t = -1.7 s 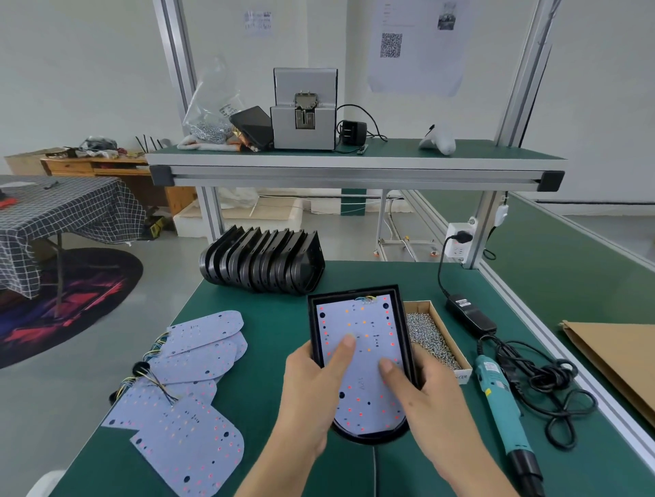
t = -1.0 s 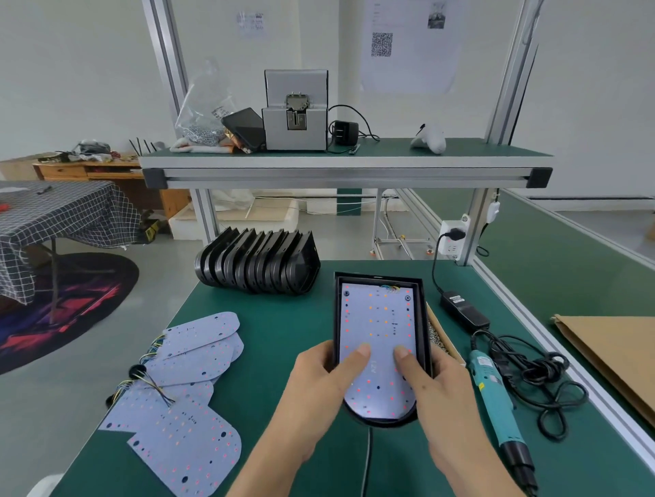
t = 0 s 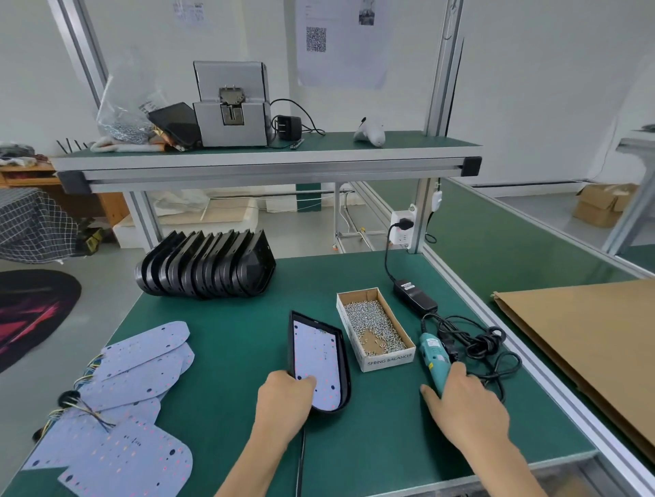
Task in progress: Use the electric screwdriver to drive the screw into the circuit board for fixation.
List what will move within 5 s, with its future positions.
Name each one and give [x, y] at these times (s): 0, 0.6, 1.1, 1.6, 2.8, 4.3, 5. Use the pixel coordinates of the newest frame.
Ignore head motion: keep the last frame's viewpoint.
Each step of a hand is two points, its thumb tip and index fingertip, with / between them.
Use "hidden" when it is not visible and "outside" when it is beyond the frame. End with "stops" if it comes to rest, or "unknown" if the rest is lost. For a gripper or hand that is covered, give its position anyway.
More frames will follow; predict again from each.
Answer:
teal electric screwdriver: [441, 374] [456, 359] [442, 364] [439, 366] [440, 367] [431, 313] [427, 321]
left hand: [307, 380]/[294, 392] [301, 352]/[278, 346] [373, 335]/[374, 331] [367, 336]/[372, 335] [365, 337]/[370, 331] [323, 353]/[336, 371] [321, 354]/[333, 374]
right hand: [423, 382]/[452, 382] [449, 347]/[438, 333] [429, 346]/[410, 343] [426, 347]/[408, 345] [425, 348]/[407, 348] [422, 287]/[420, 292] [413, 291]/[411, 288]

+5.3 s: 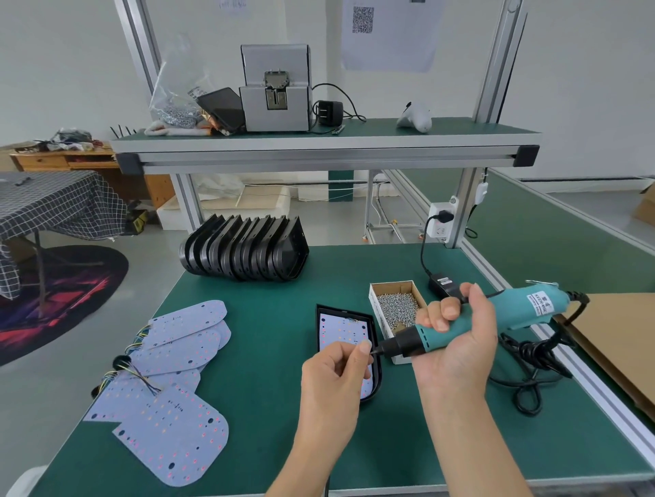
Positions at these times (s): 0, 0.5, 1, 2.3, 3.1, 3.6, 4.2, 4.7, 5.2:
teal electric screwdriver: [477, 319] [466, 322] [424, 317] [406, 318] [405, 319] [401, 319] [401, 320] [456, 305] [498, 379]
small silver screw: [369, 355] [362, 364] [352, 376] [345, 377] [346, 378] [346, 380] [346, 379] hidden hidden
left hand: [362, 339]/[370, 362] [311, 332]/[307, 343] [335, 362]/[315, 369] [334, 362]/[314, 369] [335, 362]/[316, 369] [336, 362]/[316, 370] [336, 362]/[316, 370] [341, 358]/[316, 375] [410, 319]/[413, 322]
right hand: [461, 285]/[461, 297] [442, 294]/[445, 304] [398, 300]/[400, 306] [378, 303]/[381, 308] [378, 303]/[379, 312] [374, 303]/[374, 313] [374, 302]/[373, 306] [424, 281]/[423, 286] [483, 348]/[476, 352]

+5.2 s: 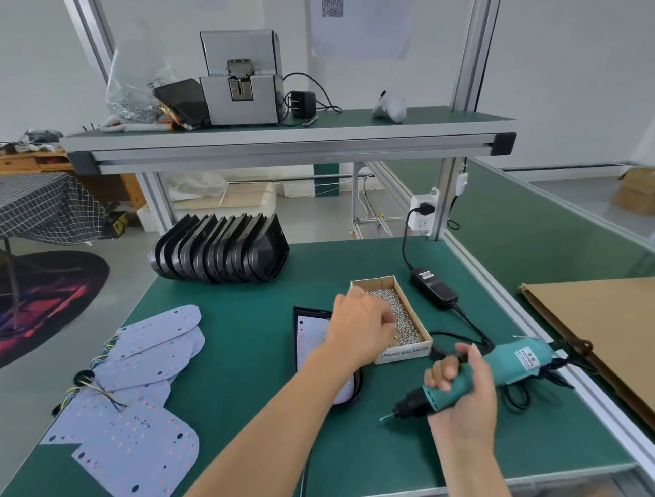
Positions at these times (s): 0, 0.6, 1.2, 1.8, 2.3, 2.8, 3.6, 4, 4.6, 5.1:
teal electric screwdriver: [478, 376] [474, 381] [473, 375] [454, 324] [445, 327] [447, 327] [440, 332] [420, 309] [376, 272] [371, 272]
small silver screw: hidden hidden [392, 325] [335, 362] [333, 364] [332, 365] [334, 365] [317, 342] [303, 322] [300, 323]
left hand: [389, 317]/[392, 320] [387, 327]/[391, 329] [386, 321]/[385, 321] [327, 352]/[332, 378] [326, 355]/[332, 384] [325, 353]/[334, 378] [324, 358]/[332, 368] [319, 346]/[309, 323] [306, 342]/[292, 343] [305, 338]/[291, 340]
right hand: [463, 344]/[456, 350] [460, 350]/[454, 354] [460, 344]/[452, 348] [457, 286]/[446, 296] [443, 291]/[434, 298] [446, 290]/[436, 299] [438, 295]/[428, 304] [419, 278]/[411, 286] [357, 253]/[357, 262] [347, 254]/[350, 259]

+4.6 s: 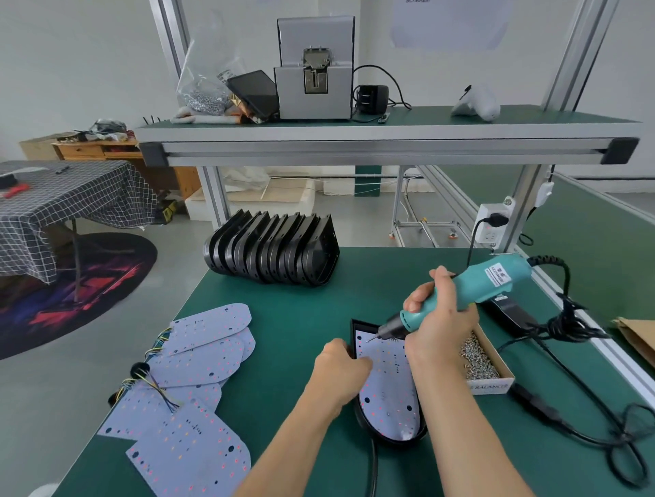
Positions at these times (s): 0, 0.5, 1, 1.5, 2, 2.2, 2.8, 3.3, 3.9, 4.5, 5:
black casing with circuit board: [388, 382] [388, 381] [389, 383] [388, 384] [388, 387] [388, 388] [390, 391] [399, 395] stops
teal electric screwdriver: [457, 294] [452, 293] [447, 292] [443, 292] [440, 293] [439, 294] [533, 329] [587, 404] [591, 411] [598, 372] [586, 363]
left hand: [364, 361]/[349, 360] [363, 356]/[349, 358] [364, 354]/[351, 358] [362, 355]/[352, 359] [362, 358]/[350, 362] [362, 360]/[351, 363] [368, 345]/[347, 358] [450, 341]/[451, 342] [436, 343]/[441, 342] [432, 377]/[426, 374] [420, 369]/[420, 394]
right hand: [436, 270]/[433, 279] [426, 270]/[425, 275] [420, 270]/[420, 281] [414, 270]/[417, 280] [411, 271]/[415, 282] [410, 271]/[413, 282] [508, 295]/[502, 301] [571, 363]/[560, 370] [571, 373]/[561, 376] [593, 328]/[582, 337] [583, 318]/[575, 330]

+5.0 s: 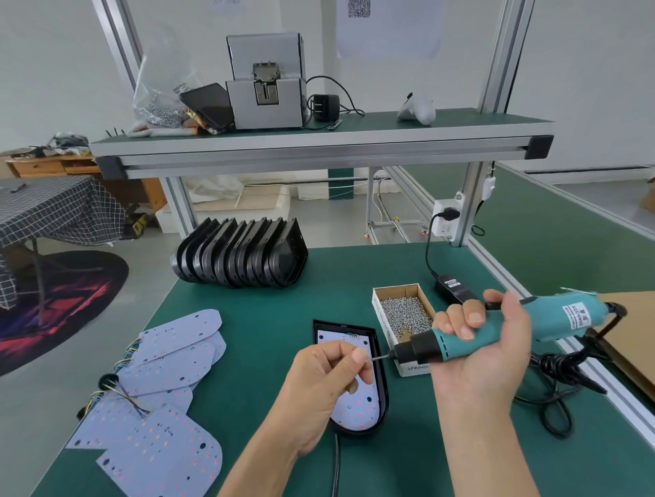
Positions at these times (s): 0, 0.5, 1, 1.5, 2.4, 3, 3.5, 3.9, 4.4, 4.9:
teal electric screwdriver: [499, 328] [498, 328] [482, 330] [460, 302] [442, 299] [439, 298] stops
small silver screw: [372, 359] [372, 361] [364, 363] [370, 344] stops
left hand: [366, 349]/[369, 371] [368, 349]/[371, 376] [373, 362]/[370, 347] [337, 357]/[318, 359] stops
right hand: [498, 291]/[488, 301] [492, 290]/[481, 299] [477, 297]/[466, 305] [439, 279]/[440, 289] [418, 280]/[422, 290] [416, 278]/[416, 287] [418, 277]/[419, 286] [416, 278]/[418, 287] [415, 279]/[416, 287] [415, 276]/[413, 280]

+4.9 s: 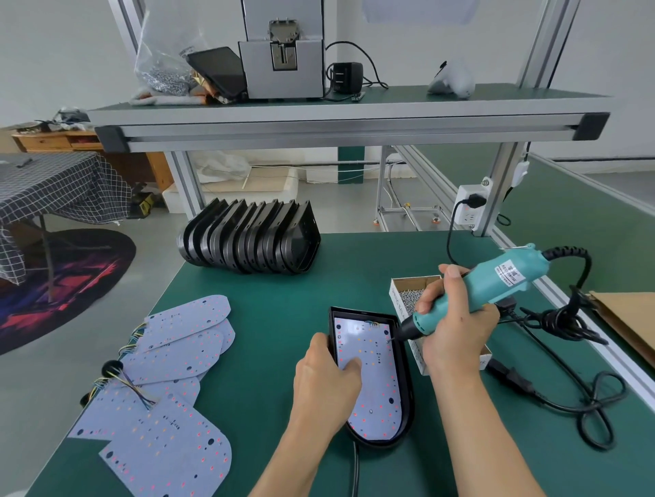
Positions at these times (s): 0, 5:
black casing with circuit board: [372, 377] outside
teal electric screwdriver: [474, 292] [408, 381]
left hand: [351, 357]/[338, 358] outside

